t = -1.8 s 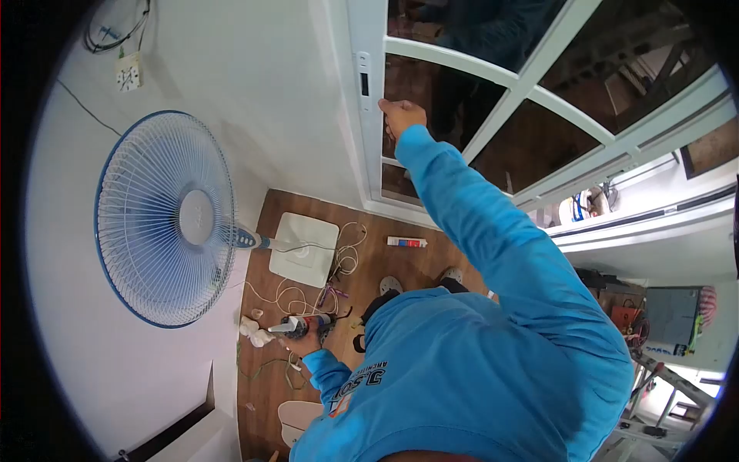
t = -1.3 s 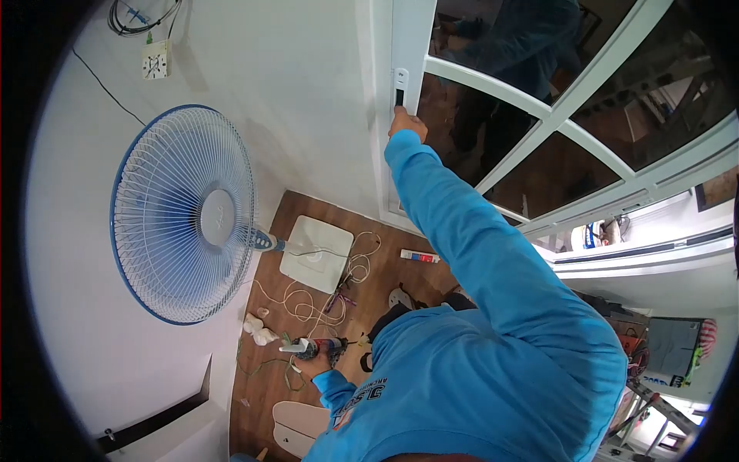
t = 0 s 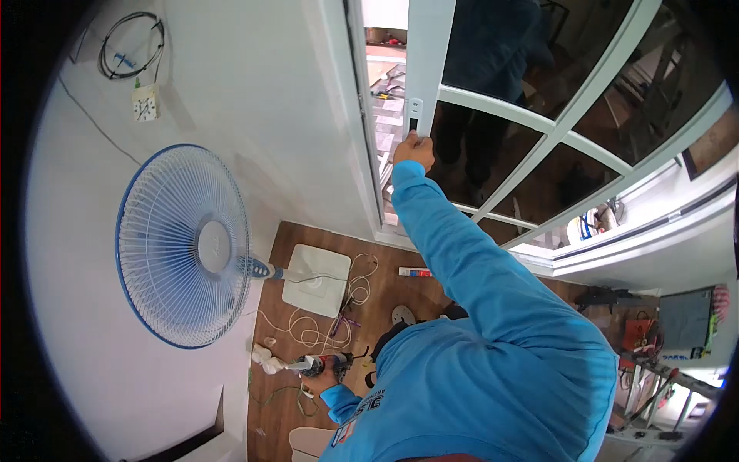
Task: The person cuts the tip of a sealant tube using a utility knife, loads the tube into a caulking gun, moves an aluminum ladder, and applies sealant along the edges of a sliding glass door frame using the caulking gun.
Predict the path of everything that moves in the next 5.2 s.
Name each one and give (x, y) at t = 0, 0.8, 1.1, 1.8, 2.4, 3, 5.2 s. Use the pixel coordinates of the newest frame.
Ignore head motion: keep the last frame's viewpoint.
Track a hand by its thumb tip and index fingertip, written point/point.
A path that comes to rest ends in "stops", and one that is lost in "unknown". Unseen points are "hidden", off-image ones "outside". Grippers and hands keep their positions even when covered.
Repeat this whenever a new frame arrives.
black caulking gun with sealant tube: (322, 365) (290, 314) (286, 306) (284, 296) (284, 303) (283, 291) (548, 460)
white sliding glass door panel: (657, 174) (657, 174) (657, 174) (422, 84) (386, 78) (376, 77) (402, 233)
left hand: (330, 358)/(303, 357) (298, 313)/(276, 304) (296, 306)/(274, 295) (295, 294)/(274, 285) (294, 300)/(277, 295) (294, 289)/(281, 282) (625, 395)/(625, 405)
right hand: (414, 131)/(416, 142) (431, 139)/(432, 150) (370, 123)/(381, 114) (339, 123)/(349, 101) (316, 123)/(323, 104) (313, 127)/(318, 108) unknown

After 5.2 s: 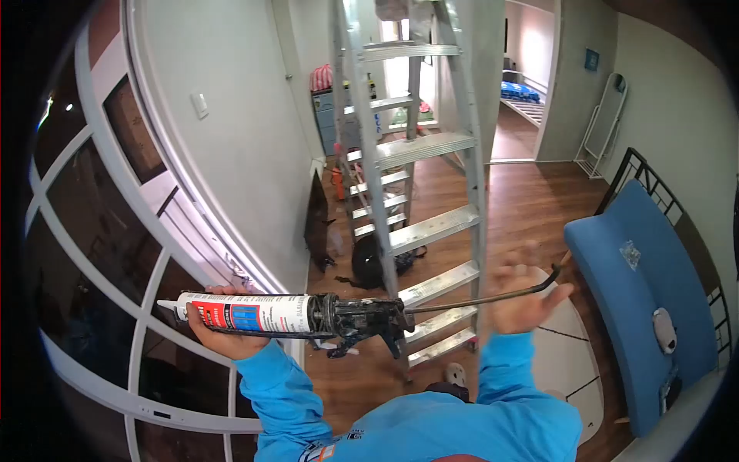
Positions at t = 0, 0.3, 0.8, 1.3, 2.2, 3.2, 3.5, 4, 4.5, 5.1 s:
black caulking gun with sealant tube: (309, 316) (442, 225) (445, 195) (478, 184) (496, 178) (490, 182) (485, 186) (490, 174) (551, 123) (554, 45)
light gray cloth: (393, 9) (393, 9) (393, 9) (393, 9) (393, 9) (393, 9) (393, 9) (393, 9) (393, 9) outside
left hand: (188, 303)/(208, 287) (313, 234)/(334, 220) (410, 167)/(397, 164) (492, 182)/(473, 170) (505, 183)/(486, 168) (500, 186)/(481, 171) (497, 187)/(477, 172) (479, 143)/(467, 140) (511, 66)/(513, 73) (416, 1)/outside
right hand: (568, 279)/(532, 245) (593, 205)/(578, 202) (526, 222)/(517, 221) (472, 147)/(451, 148) (492, 146)/(481, 143) (480, 154)/(478, 147) (471, 156)/(477, 148) (539, 240)/(525, 235) (576, 190)/(556, 177) (580, 89)/(567, 88)

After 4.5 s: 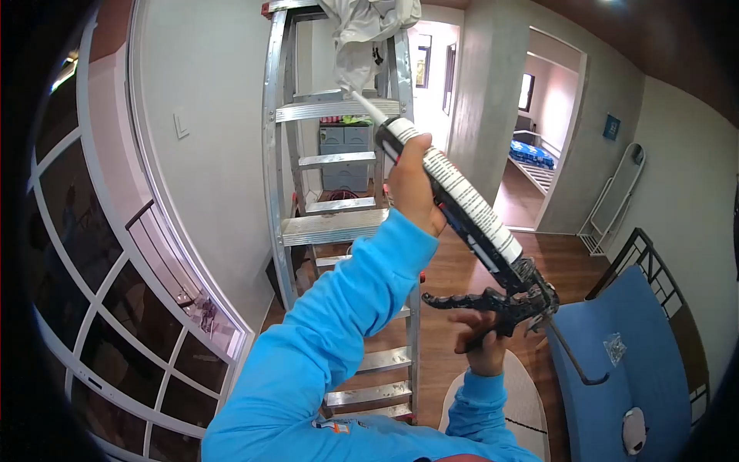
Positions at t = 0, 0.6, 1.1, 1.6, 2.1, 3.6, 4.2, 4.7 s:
black caulking gun with sealant tube: (479, 231) (511, 97) (489, 124) (497, 139) (502, 137) (559, 424) (414, 218) (410, 205)
aluminum stepladder: (341, 225) (341, 225) (341, 225) (341, 225) (341, 225) (320, 259) (318, 247) (323, 247)
left hand: (424, 137)/(431, 147) (360, 42)/(373, 38) (369, 45)/(377, 43) (363, 41)/(370, 42) (357, 46)/(374, 40) (257, 277)/(256, 271) stops
right hand: (500, 333)/(480, 305) (544, 176)/(526, 172) (520, 197)/(510, 208) (523, 214)/(508, 213) (540, 220)/(523, 205) outside (408, 228)/(404, 231) (397, 216)/(399, 227)

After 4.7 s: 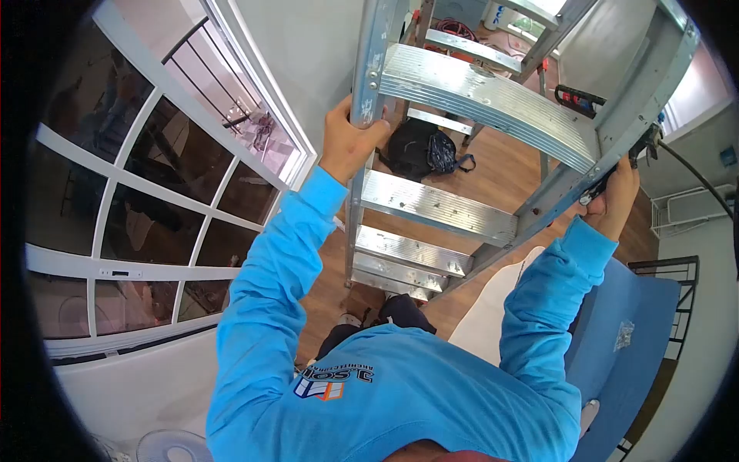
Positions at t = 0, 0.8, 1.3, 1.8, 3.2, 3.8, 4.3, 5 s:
black caulking gun with sealant tube: (641, 139) (597, 148) (517, 386) outside (315, 344) outside (470, 410) (471, 441)
aluminum stepladder: (491, 106) (396, 156) (269, 342) (215, 369) (229, 252) (271, 321) (271, 338) (246, 335)
left hand: (385, 123)/(383, 108) (248, 213)/(247, 184) (186, 346)/(182, 324) (168, 390)/(161, 367) (151, 304)/(148, 285) (159, 314)/(154, 295) (203, 340)/(185, 326) (185, 321)/(177, 314)
right hand: (623, 139)/(609, 145) (649, 227)/(630, 215) (554, 455)/(544, 425) outside (291, 322)/(305, 296) outside/(402, 447) (482, 443)/(474, 451) outside

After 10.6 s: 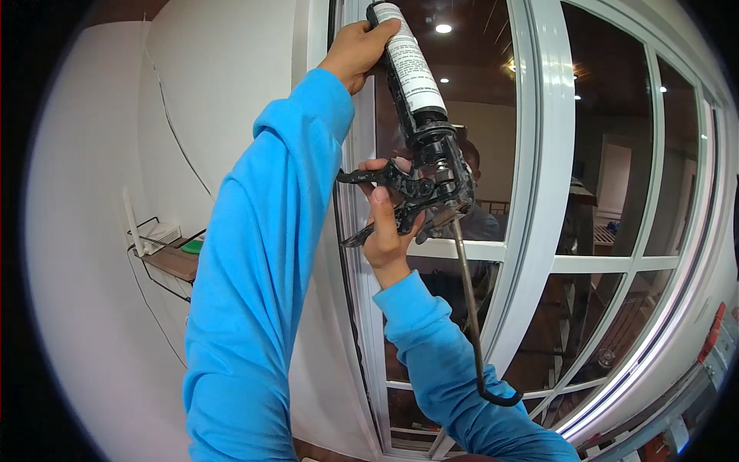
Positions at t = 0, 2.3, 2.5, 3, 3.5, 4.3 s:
black caulking gun with sealant tube: (425, 115) hidden outside (599, 18) (584, 85) (545, 234)

